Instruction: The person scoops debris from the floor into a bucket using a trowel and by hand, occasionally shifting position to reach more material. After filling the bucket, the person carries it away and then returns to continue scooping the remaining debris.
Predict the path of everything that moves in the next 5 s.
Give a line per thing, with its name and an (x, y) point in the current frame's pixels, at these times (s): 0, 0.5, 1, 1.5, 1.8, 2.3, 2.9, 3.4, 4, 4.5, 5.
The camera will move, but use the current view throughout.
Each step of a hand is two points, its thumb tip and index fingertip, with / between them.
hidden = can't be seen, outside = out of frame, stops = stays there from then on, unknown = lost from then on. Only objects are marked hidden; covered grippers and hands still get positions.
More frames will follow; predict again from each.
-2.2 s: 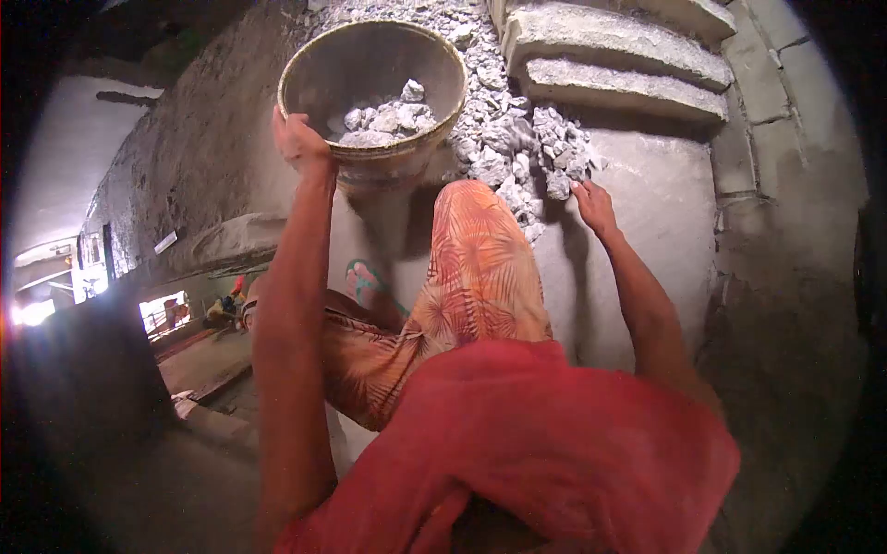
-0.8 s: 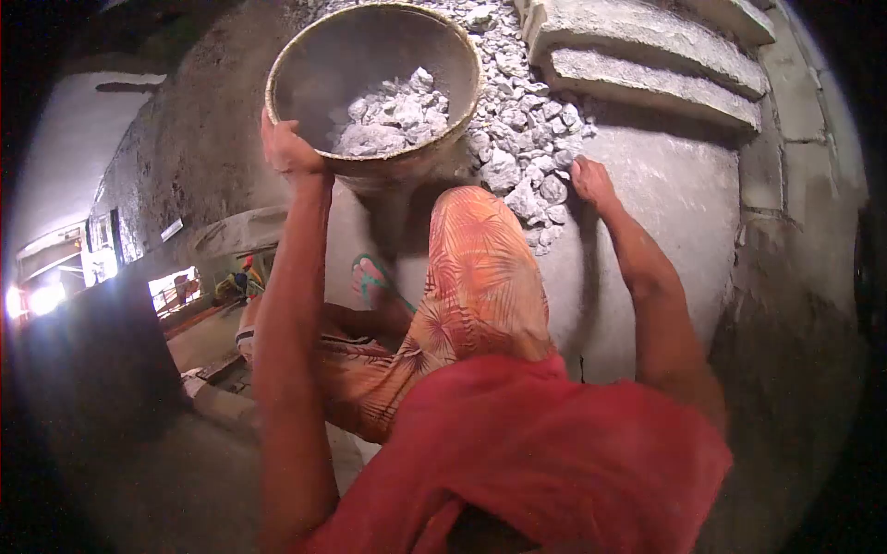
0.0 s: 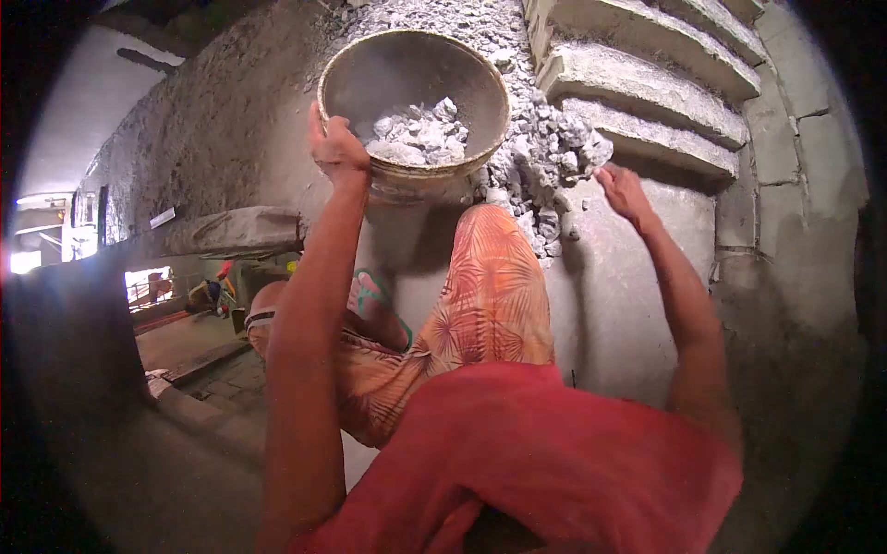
dirty plastic bucket: (413, 111) (410, 114) (419, 109) (421, 109) (418, 108) (419, 110) (417, 109) (424, 107) (416, 111) (396, 106) (370, 160)
metal trowel: (582, 152) (545, 41) (618, 181) (597, 185) (613, 160) (627, 172) (580, 176) (567, 243) (537, 185) (547, 174) (492, 91)
left hand: (339, 115)/(320, 97) (339, 110)/(319, 97) (345, 109)/(332, 92) (344, 108)/(330, 90) (343, 106)/(326, 90) (345, 107)/(329, 89) (340, 104)/(328, 89) (351, 103)/(342, 83) (339, 98)/(330, 85) (311, 76)/(310, 62) (312, 101)/(303, 90)
right hand: (597, 166)/(603, 175) (577, 102)/(586, 93) (588, 200)/(591, 200) (594, 238)/(602, 228) (609, 202)/(617, 193) (620, 215)/(628, 211) (579, 231)/(583, 229) (553, 277)/(551, 280) (527, 200)/(531, 204) (564, 189)/(569, 204) (527, 97)/(545, 97)

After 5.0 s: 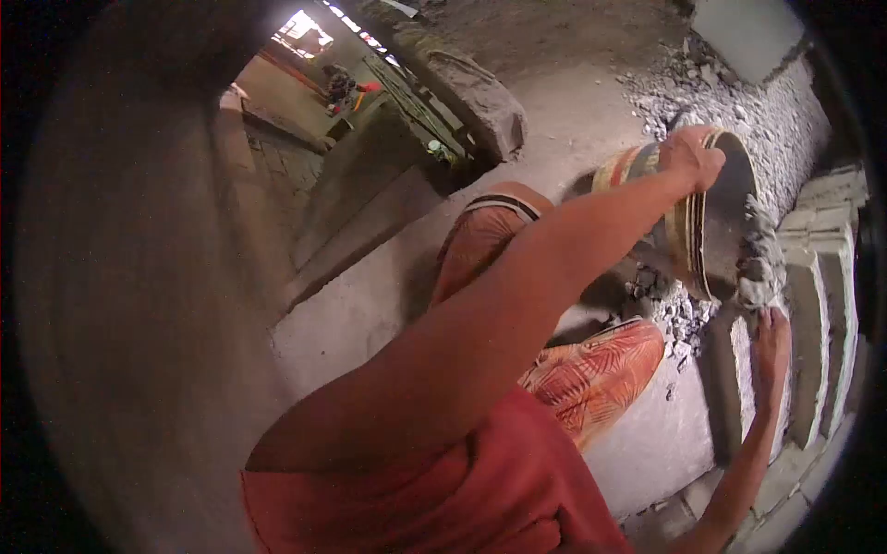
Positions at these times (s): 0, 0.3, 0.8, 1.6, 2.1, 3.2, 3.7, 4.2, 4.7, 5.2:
dirty plastic bucket: (689, 215) (696, 211) (671, 208) (663, 169) (654, 161) hidden hidden (642, 166) (646, 151) (638, 151)
metal trowel: (758, 274) (783, 266) (601, 374) (692, 324) (746, 278) hidden hidden (581, 317) (660, 281) (680, 309)
left hand: (718, 150)/(709, 128) (710, 137)/(701, 126) (698, 114)/(693, 114) (651, 87)/(639, 91) (642, 77)/(637, 81) unknown
right hand: (769, 303)/(769, 311) (762, 321)/(769, 315) (602, 399)/(599, 400) (688, 341)/(686, 345) (745, 309)/(743, 319) unknown

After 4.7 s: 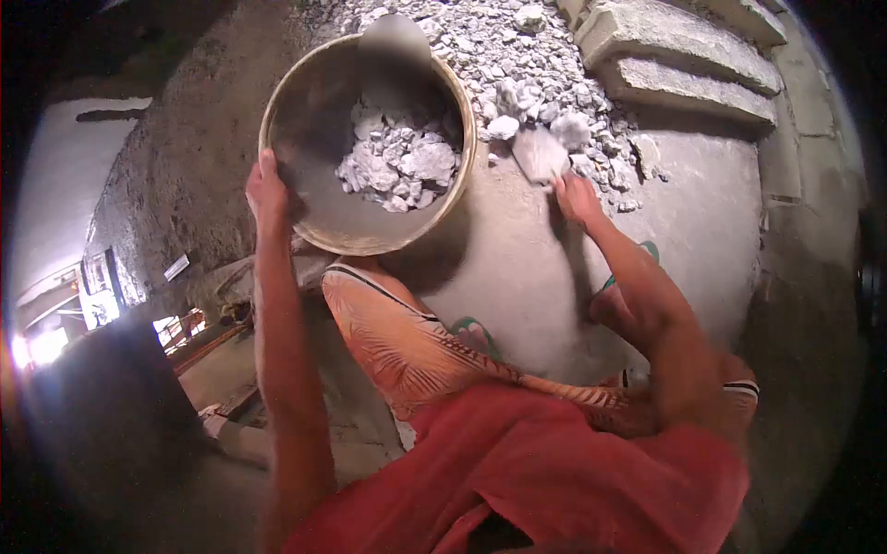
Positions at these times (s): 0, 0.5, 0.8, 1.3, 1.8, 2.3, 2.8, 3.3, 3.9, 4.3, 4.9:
dirty plastic bucket: (367, 144) (369, 141) (370, 139) (367, 151) (370, 149) (368, 147) (361, 123) (355, 117) stops
metal trowel: (539, 155) (583, 169) (714, 212) (620, 159) (650, 146) (678, 232) (631, 201) (575, 96) (584, 108) (586, 98) outside
left hand: (267, 145)/(277, 156) (264, 161)/(283, 161) (270, 158)/(281, 165) (268, 177)/(286, 170) (268, 181)/(287, 175) (270, 189)/(289, 178) (255, 140)/(265, 145) (253, 142)/(266, 141) (248, 145)/(262, 138) (253, 145)/(259, 143) (253, 148)/(261, 149)
right hand: (554, 179)/(562, 182) (627, 191)/(640, 188) (715, 238)/(716, 248) (604, 191)/(608, 191) (628, 170)/(633, 168) (672, 267)/(667, 270) (633, 239)/(631, 243) (570, 107)/(570, 116) (587, 113)/(589, 125) (595, 105)/(600, 128) (561, 23)/(585, 57)

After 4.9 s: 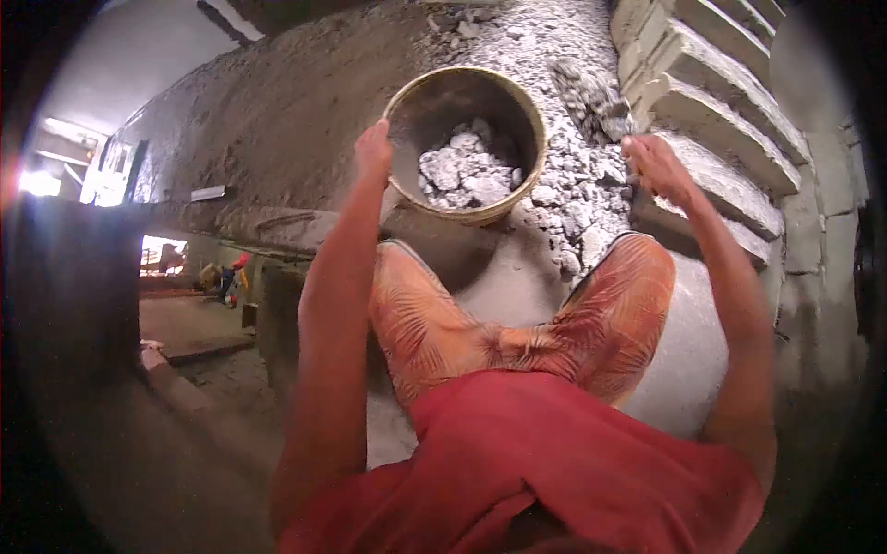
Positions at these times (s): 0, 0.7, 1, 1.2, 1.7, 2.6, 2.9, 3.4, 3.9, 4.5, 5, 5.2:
dirty plastic bucket: (464, 145) (458, 149) (458, 152) (459, 150) (458, 145) (461, 148) (462, 149) (458, 152) (460, 145) (463, 145) (465, 158) (462, 165)
metal trowel: (601, 111) (629, 286) (619, 221) (607, 186) (617, 174) (528, 73) (654, 205) (583, 255) (596, 215) (594, 112) (590, 214) (491, 311)
right hand: (629, 138)/(635, 164) (631, 315)/(630, 324) (620, 227)/(619, 236) (604, 190)/(603, 195) (617, 186)/(616, 194) (568, 105)/(582, 101) (651, 248)/(652, 242) (573, 270)/(572, 272) (591, 227)/(593, 223) (620, 140)/(630, 150) (609, 248)/(613, 245) (525, 320)/(528, 322)

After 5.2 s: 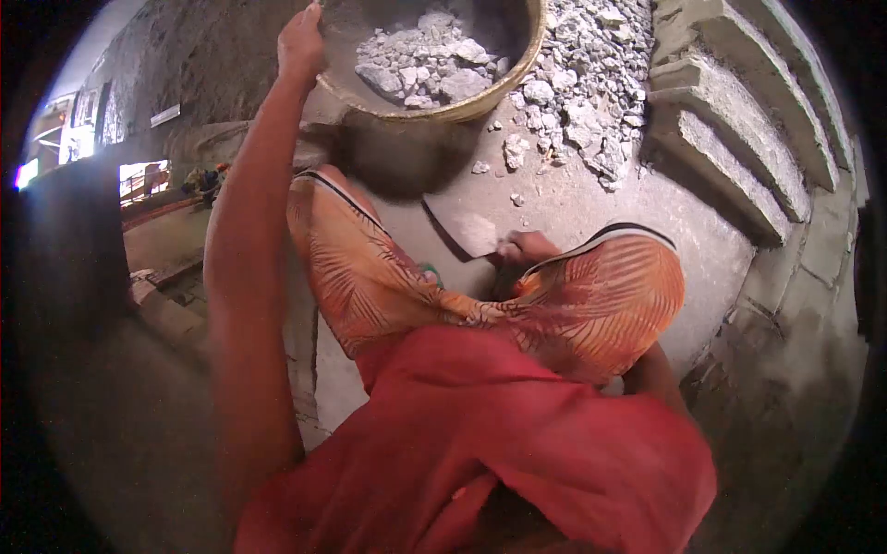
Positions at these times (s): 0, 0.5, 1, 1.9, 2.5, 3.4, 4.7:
dirty plastic bucket: (430, 50) (427, 42) (424, 38) (423, 27) (422, 26) (424, 39) (424, 20)
metal trowel: (463, 226) (559, 154) (552, 146) (578, 85) outside (655, 205) (654, 41)
left hand: (314, 5)/(317, 4) (309, 5)/(312, 5) (315, 1)/(324, 5) (316, 2)/(319, 8) (327, 13)/(331, 22) (320, 25)/(322, 37) (310, 18)/(319, 30)
right hand: (502, 242)/(507, 243) (566, 204)/(571, 208) (582, 171)/(589, 175) (585, 86)/(591, 92) (652, 36)/(667, 38) (660, 236)/(657, 242) (674, 77)/(669, 93)

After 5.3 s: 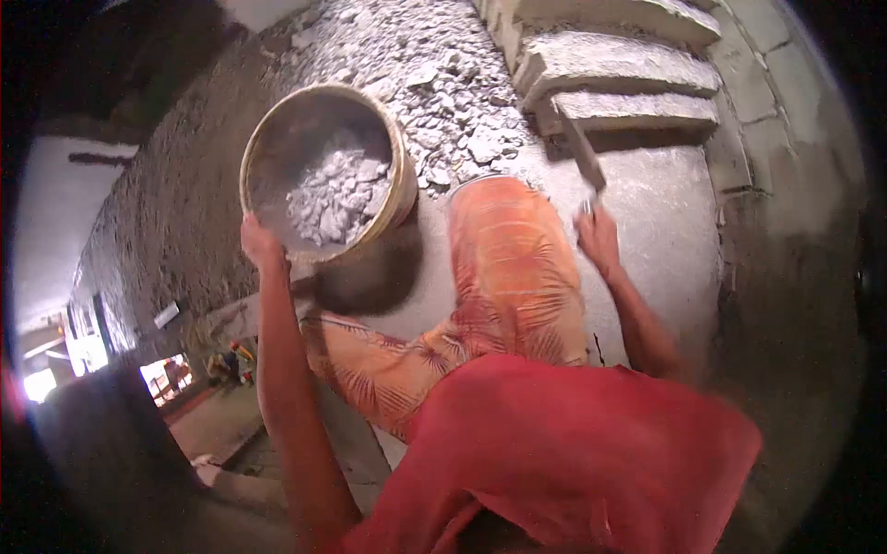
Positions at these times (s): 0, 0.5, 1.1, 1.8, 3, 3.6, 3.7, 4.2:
dirty plastic bucket: (327, 172) (330, 174) (326, 174) (323, 174) (318, 191) (331, 193) (332, 195) (321, 173)
metal trowel: (582, 152) (539, 171) (512, 186) (482, 138) hidden (473, 285) (475, 227) (451, 142)
right hand: (579, 211)/(585, 205) (527, 206)/(526, 209) (513, 207)/(511, 211) (486, 148)/(485, 149) (401, 84)/(416, 73) (506, 276)/(508, 270) (495, 232)/(502, 228) (453, 144)/(465, 143)

